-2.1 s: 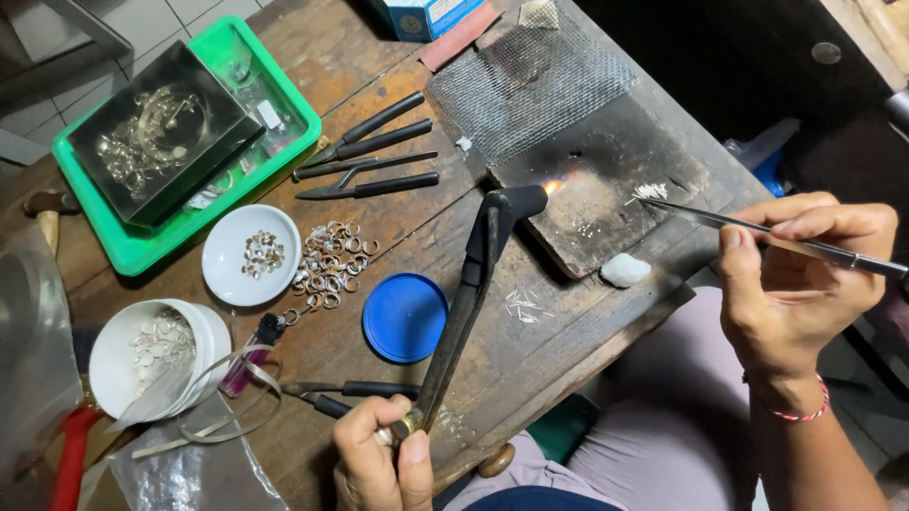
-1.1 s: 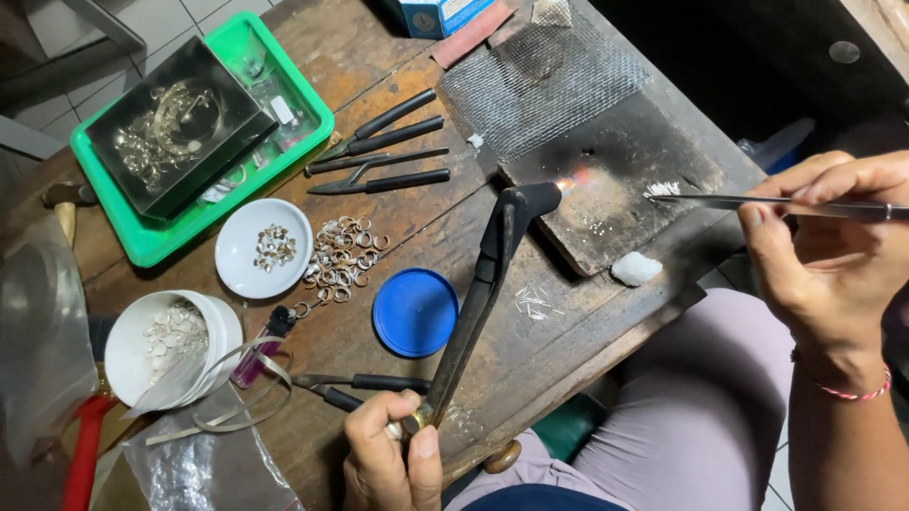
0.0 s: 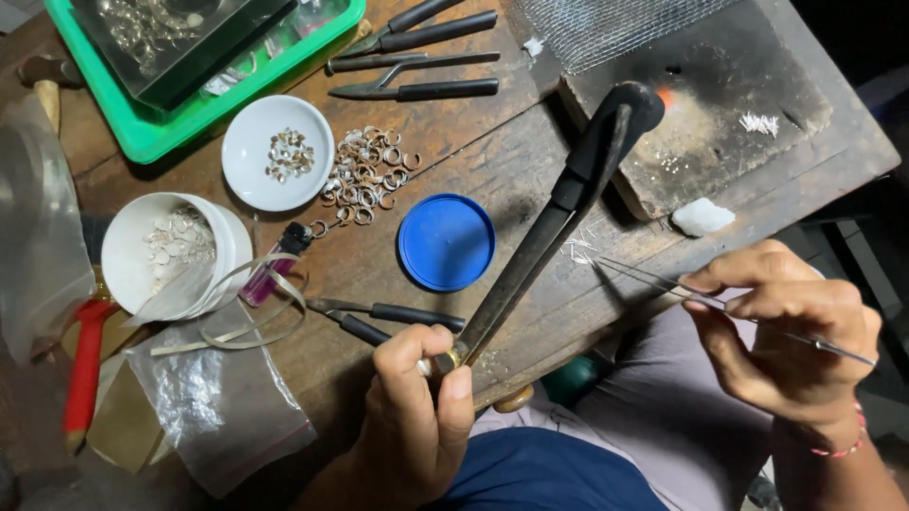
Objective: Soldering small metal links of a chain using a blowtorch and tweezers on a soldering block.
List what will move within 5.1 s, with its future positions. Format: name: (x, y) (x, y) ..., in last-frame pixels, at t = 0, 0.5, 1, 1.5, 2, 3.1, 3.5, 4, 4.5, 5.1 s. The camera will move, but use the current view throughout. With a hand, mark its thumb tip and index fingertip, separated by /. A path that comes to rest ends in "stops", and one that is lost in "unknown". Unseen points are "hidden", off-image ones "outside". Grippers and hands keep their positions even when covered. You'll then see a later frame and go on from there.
black gas blowtorch: (544, 231) (544, 233) (547, 231) (529, 240) (536, 243) (526, 241) (517, 239) (511, 241) (535, 251) (535, 253)
long steel tweezers: (734, 309) (692, 319) (707, 286) (845, 212) (805, 198) (848, 194) (854, 223) (874, 213) (836, 185) (806, 206)
left hand: (457, 384)/(441, 339) (455, 381)/(443, 340) (456, 381)/(444, 338) (450, 379)/(437, 340) (458, 374)/(443, 341) (454, 374)/(432, 339) (450, 370)/(430, 341) (440, 376)/(419, 345) (446, 380)/(434, 352) (449, 380)/(438, 348)
right hand: (694, 312)/(736, 327) (707, 323)/(690, 323) (669, 284)/(683, 297) (790, 204)/(859, 216) (777, 187)/(830, 206) (825, 185)/(881, 198) (825, 222)/(880, 226) (854, 209)/outside (805, 168)/(864, 189) (781, 192)/(834, 213)

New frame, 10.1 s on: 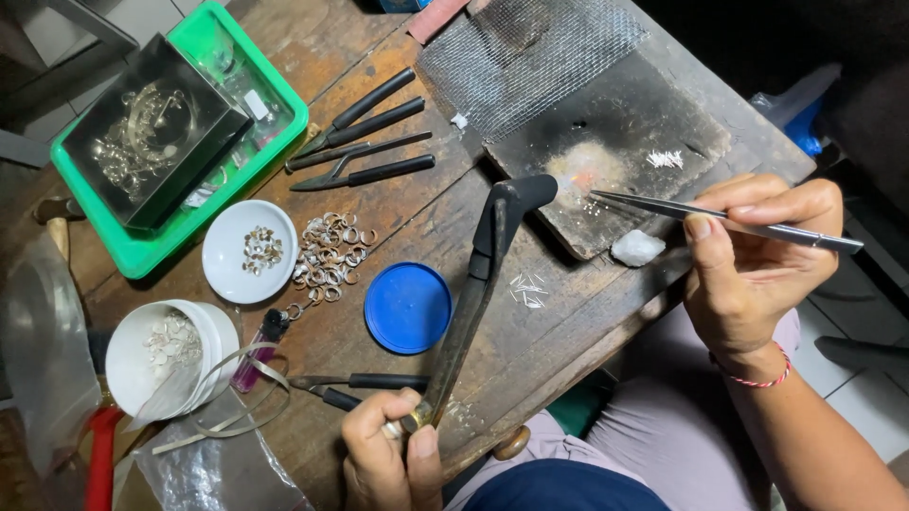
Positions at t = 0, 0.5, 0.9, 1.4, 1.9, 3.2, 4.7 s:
black gas blowtorch: (473, 294) (489, 296) (489, 295) (484, 294) (442, 288) (470, 291) (477, 289)
long steel tweezers: (727, 219) (727, 214) (726, 215) (726, 214) (728, 214) (720, 311) (693, 309)
left hand: (423, 434)/(405, 403) (430, 433)/(419, 403) (430, 433)/(418, 404) (428, 433)/(415, 403) (410, 439)/(387, 411) (418, 441)/(401, 399) (419, 438)/(407, 405)
right hand: (700, 209)/(751, 219) (697, 205)/(749, 214) (698, 206)/(750, 215) (695, 205)/(747, 214) (702, 204)/(754, 213) (691, 302)/(762, 301) (657, 317)/(683, 327)

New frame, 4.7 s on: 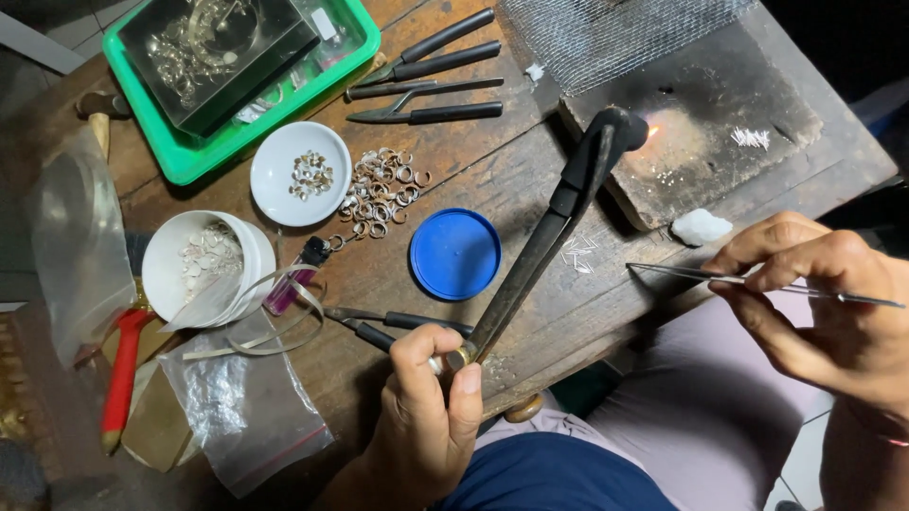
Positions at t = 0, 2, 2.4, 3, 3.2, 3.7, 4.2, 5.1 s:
black gas blowtorch: (547, 234) (543, 249) (535, 247) (534, 246) (531, 248) (549, 255) (554, 254) (533, 253)
long steel tweezers: (764, 285) hidden hidden (818, 194) (814, 197) (822, 199) (835, 201) (859, 235)

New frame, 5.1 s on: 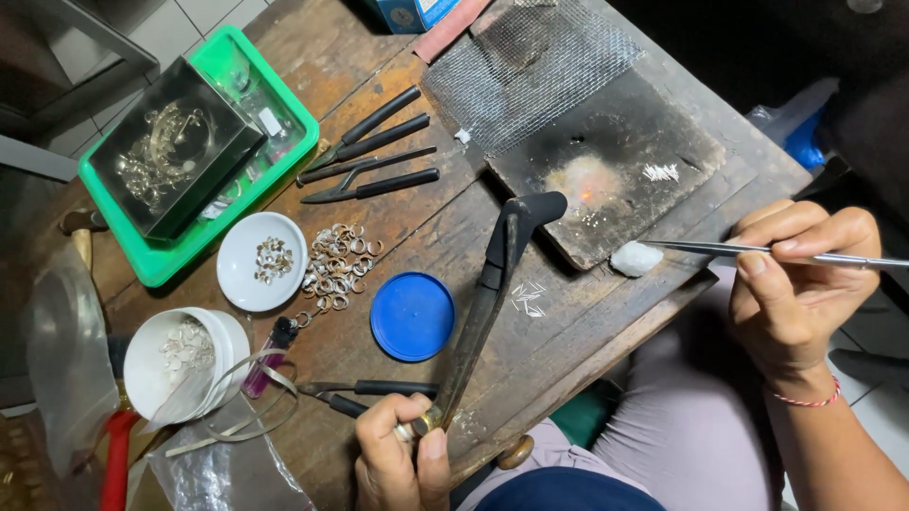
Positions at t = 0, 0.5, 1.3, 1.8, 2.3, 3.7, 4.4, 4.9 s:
black gas blowtorch: (483, 308) (496, 310) (503, 321) (497, 311) (506, 316) (468, 305) (476, 310) (479, 306)
long steel tweezers: (774, 254) (758, 231) (734, 238) (736, 234) (735, 235) (784, 220) (787, 195) (737, 285)
right hand: (748, 249)/(793, 253) (733, 217)/(776, 230) (710, 227)/(755, 236) (711, 222)/(757, 232) (710, 223)/(756, 232) (760, 204)/(808, 220) (754, 178)/(821, 185) (699, 274)/(754, 273)

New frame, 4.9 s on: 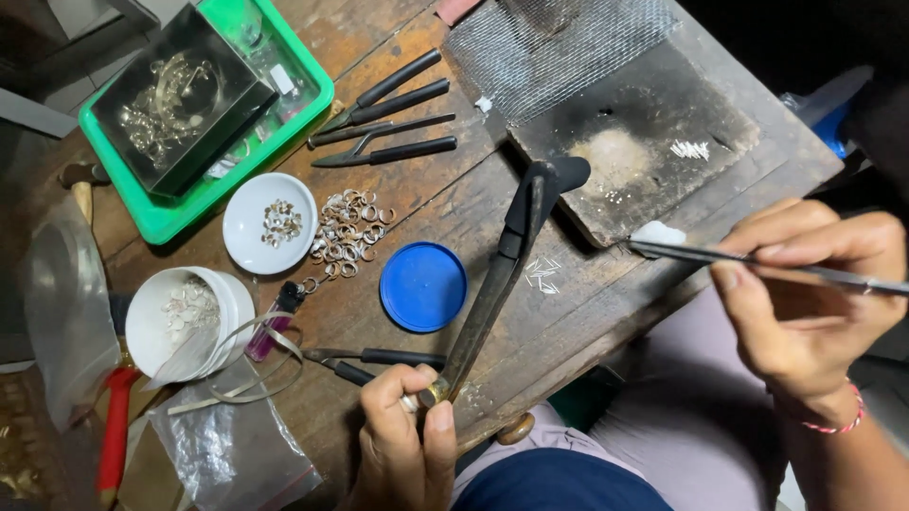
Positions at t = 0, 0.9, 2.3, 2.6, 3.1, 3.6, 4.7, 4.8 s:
black gas blowtorch: (496, 277) (509, 272) (518, 276) (518, 277) (523, 276) (522, 276) (505, 270) (506, 272)
long steel tweezers: (767, 265) (660, 298) (689, 323) (688, 317) (631, 336) (609, 332) (736, 244) (736, 234)
right hand: (728, 253)/(787, 253) (630, 301)/(662, 301) (660, 319)/(687, 322) (679, 323)/(687, 330) (649, 342)/(661, 358) (618, 344)/(631, 353) (715, 244)/(767, 248) (721, 230)/(770, 242)

